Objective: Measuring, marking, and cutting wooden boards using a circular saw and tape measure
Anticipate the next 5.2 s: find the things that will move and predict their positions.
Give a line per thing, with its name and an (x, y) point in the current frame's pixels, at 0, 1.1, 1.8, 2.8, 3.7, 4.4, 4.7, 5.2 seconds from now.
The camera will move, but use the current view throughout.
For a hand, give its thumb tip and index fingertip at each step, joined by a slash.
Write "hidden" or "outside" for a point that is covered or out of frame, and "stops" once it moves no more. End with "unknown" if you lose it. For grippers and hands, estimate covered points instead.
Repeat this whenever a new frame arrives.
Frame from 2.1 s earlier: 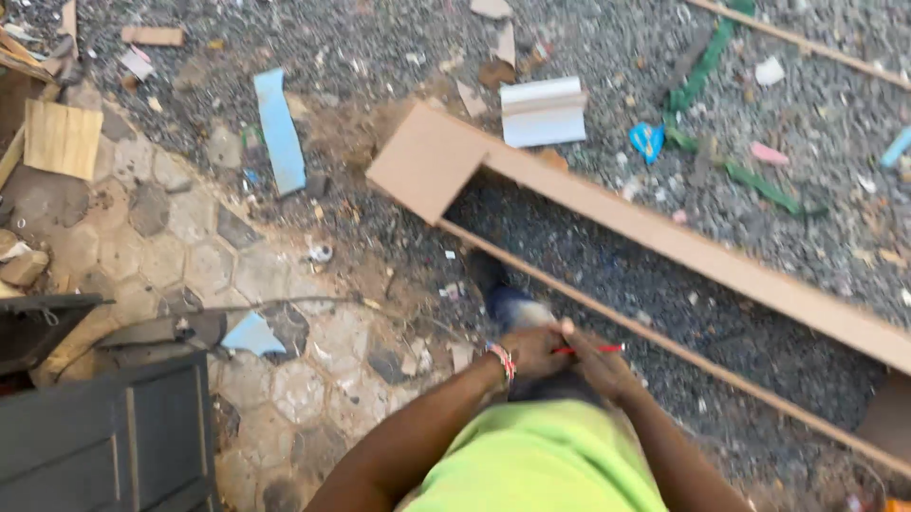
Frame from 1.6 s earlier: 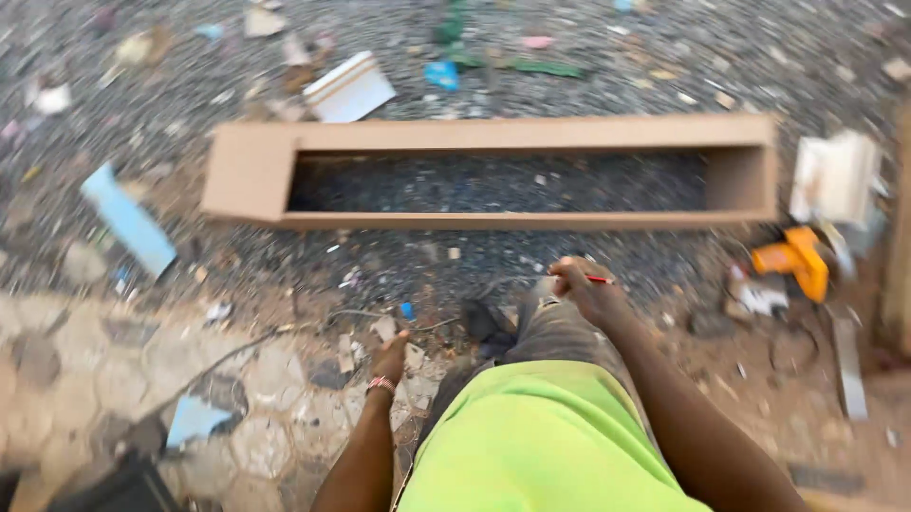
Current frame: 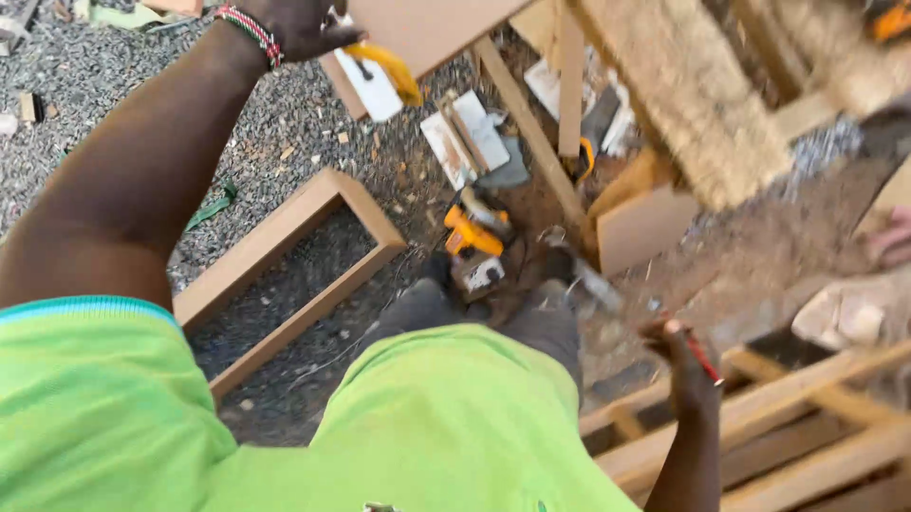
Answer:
red pencil: (702, 358) (385, 50) hidden (579, 32) outside outside (468, 79) (474, 79)
white straightedge strip: (367, 78) (367, 78) (367, 78) (308, 40) (317, 27) (331, 68) (366, 98) (408, 60)
long MDF board: (434, 28) (434, 28) (434, 28) (434, 28) (434, 28) outside outside outside
yellow C-clamp: (384, 67) (322, 24) hidden outside outside hidden hidden hidden
left hand: (363, 37)/(316, 39) (358, 20)/(320, 22) (381, 54)/outside (383, 84)/(310, 87) (375, 57)/(326, 84) (362, 148)/(347, 120) (389, 127)/(382, 169) (375, 155)/(389, 186)
right hand: (669, 328)/(652, 331) (356, 59)/(372, 81) (356, 91)/(374, 86) (539, 31)/(552, 28) outside outside (451, 109)/(459, 64) (455, 114)/(474, 66)

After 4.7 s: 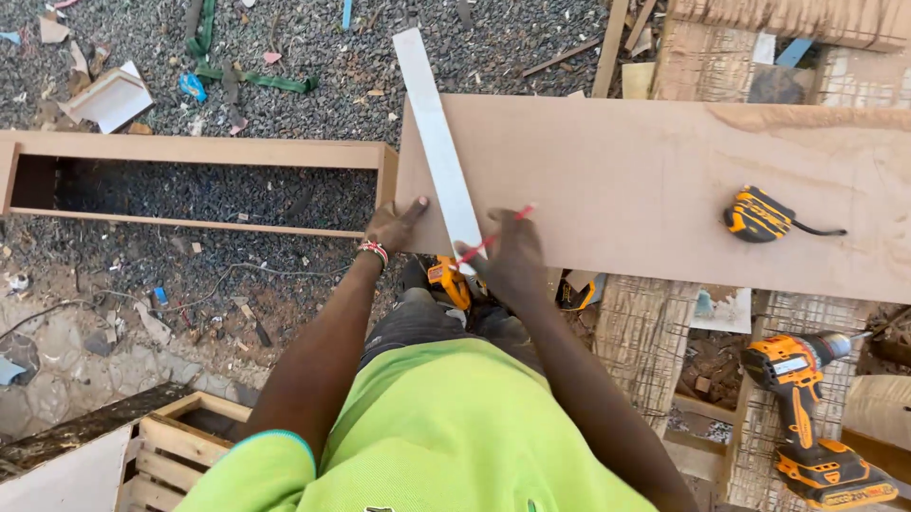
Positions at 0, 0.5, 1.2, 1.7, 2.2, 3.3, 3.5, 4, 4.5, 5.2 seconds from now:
red pencil: (494, 238) (505, 233) (691, 238) (748, 170) (506, 224) (440, 231) (516, 227) (614, 237) (657, 237) (551, 234)
white straightedge strip: (440, 151) (484, 158) (669, 150) (626, 179) stops
long MDF board: (676, 192) (633, 191) (692, 171) (608, 162) (523, 181) stops
orange and black tape measure: (759, 216) (759, 216) (759, 216) (724, 170) (485, 237) (418, 242) (495, 237) (592, 245) (628, 245) (645, 260)
left hand: (427, 201)/(405, 214) (397, 214)/(396, 235) (359, 181)/(352, 196) (352, 199)/(334, 198) (432, 232)/(447, 228) (333, 224)/(331, 223) (336, 219)/(335, 221) (376, 214)/(355, 198) (589, 285)/(600, 243) (590, 308)/(605, 288)
right hand: (461, 250)/(499, 219) (471, 244)/(513, 223) (648, 227)/(699, 233) (703, 187)/(753, 147) (481, 252)/(503, 218) (418, 259)/(441, 233) (482, 255)/(516, 227) (589, 272)/(612, 237) (628, 267)/(659, 235) (521, 233)/(504, 229)

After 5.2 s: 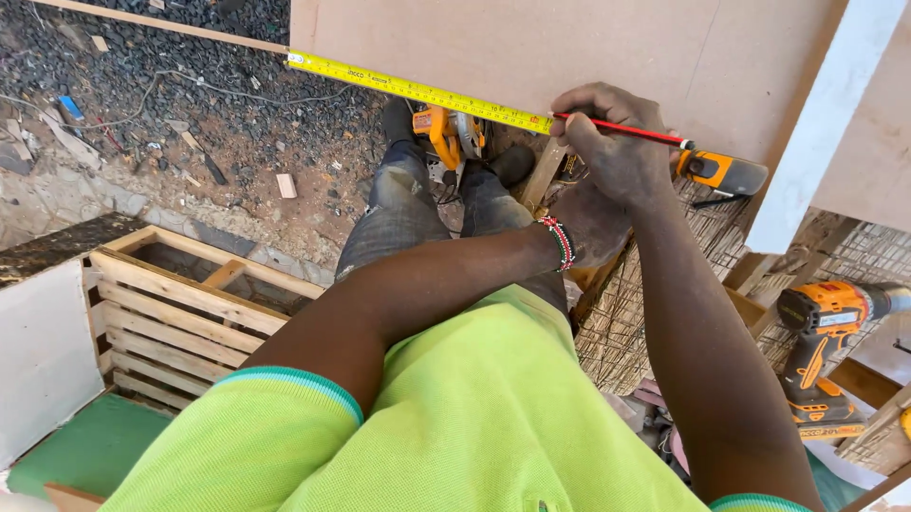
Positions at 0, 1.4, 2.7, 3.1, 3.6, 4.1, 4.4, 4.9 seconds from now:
red pencil: (623, 129) (639, 116) (728, 120) outside outside outside outside outside
orange and black tape measure: (723, 172) (738, 169) (758, 76) outside outside outside outside outside
left hand: (627, 219)/(652, 195) (636, 221)/(650, 209) (529, 70)/outside outside outside (794, 19)/outside (764, 28)/outside (766, 25)/outside
right hand: (580, 120)/(555, 108) (570, 114)/(567, 115) (715, 97)/(785, 66) outside outside outside outside outside

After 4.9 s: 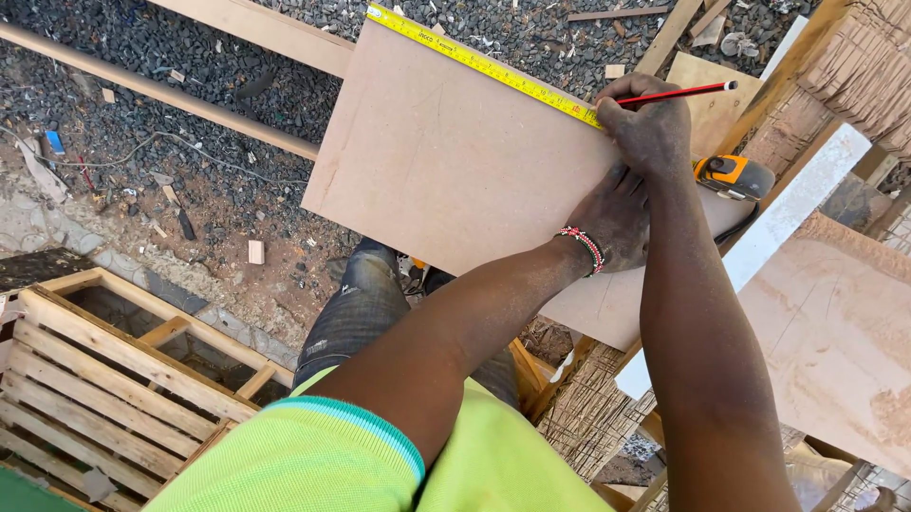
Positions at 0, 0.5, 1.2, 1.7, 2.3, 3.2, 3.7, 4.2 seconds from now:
red pencil: (672, 94) (673, 91) (671, 92) (681, 90) (687, 191) (745, 349) (543, 256) (538, 250)
white straightedge strip: (749, 256) (749, 256) (749, 256) (749, 256) (749, 256) (723, 280) (573, 205) (576, 185)
orange and black tape measure: (735, 176) (736, 176) (733, 173) (733, 175) (705, 175) (792, 369) (775, 379) (775, 379)
left hand: (660, 238)/(669, 184) (661, 240)/(667, 185) (654, 232)/(666, 186) (660, 236)/(668, 176) (661, 244)/(668, 155) (693, 332)/(694, 254) (558, 251)/(546, 213) (515, 256)/(558, 178)
right hand: (605, 107)/(598, 104) (606, 105)/(597, 103) (604, 104)/(597, 101) (612, 94)/(606, 91) (673, 185)/(698, 170) (746, 340)/(794, 352) (552, 236)/(577, 217) (540, 224)/(569, 214)

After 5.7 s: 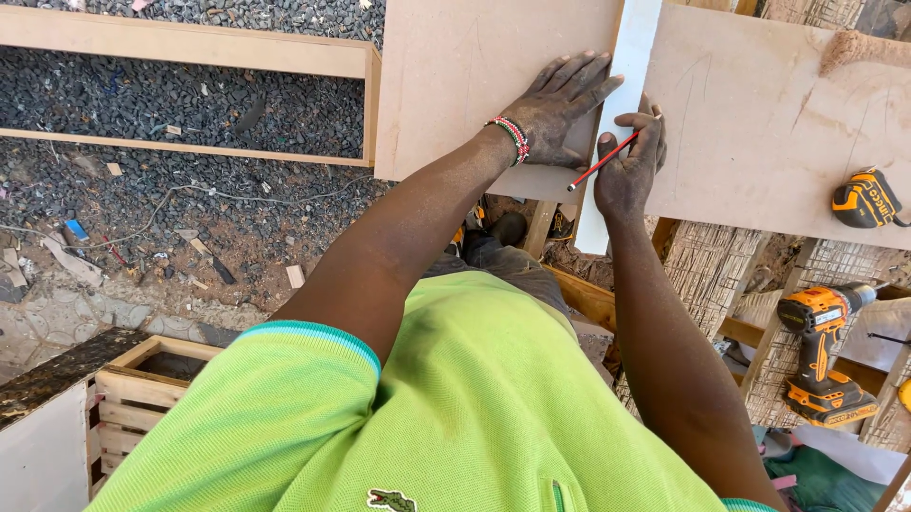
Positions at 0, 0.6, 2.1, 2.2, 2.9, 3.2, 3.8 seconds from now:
red pencil: (604, 161) (603, 159) outside outside hidden hidden (694, 282)
yellow C-clamp: (904, 394) (904, 394) (904, 394) outside hidden hidden (655, 246)
left hand: (583, 164)/(620, 77) (582, 164)/(619, 76) (557, 120)/(573, 42) (558, 117)/(571, 41) (569, 81)/(572, 52) (809, 89)/(820, 58) (739, 257)/(782, 192)
right hand: (607, 143)/(619, 124) (606, 141)/(619, 124) outside outside unknown

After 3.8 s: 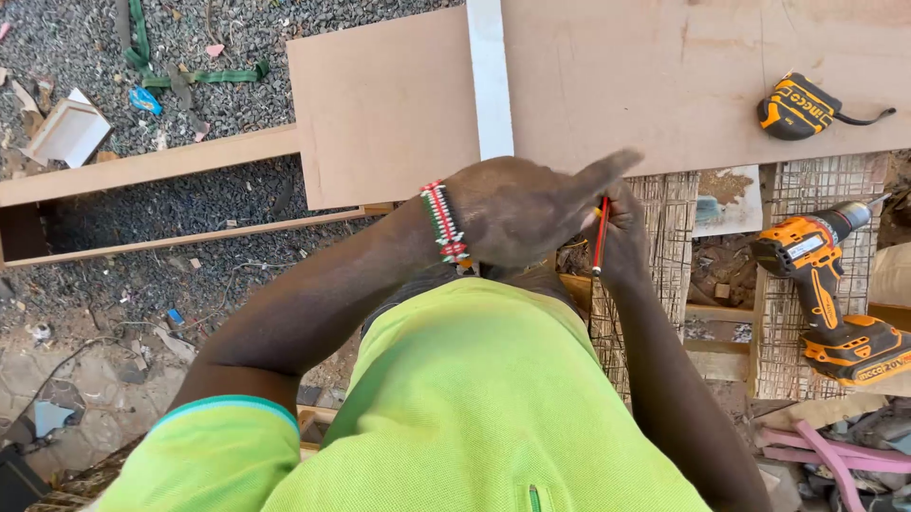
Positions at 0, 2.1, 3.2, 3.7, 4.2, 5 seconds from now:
red pencil: (601, 235) (546, 207) (552, 205) (555, 217) (564, 217) (443, 238)
yellow C-clamp: (595, 215) (544, 181) (523, 174) (514, 171) (525, 176) (505, 180)
left hand: (569, 187)/(596, 114) (529, 158)/(531, 100) (523, 202)/(494, 194) (426, 109)/(487, 126) (574, 98)/(562, 153) (429, 250)/(442, 219)
right hand: (574, 211)/(589, 207) (519, 186)/(535, 183) (518, 189)/(533, 181) (508, 207)/(517, 195) (530, 207)/(524, 196) (428, 265)/(448, 288)

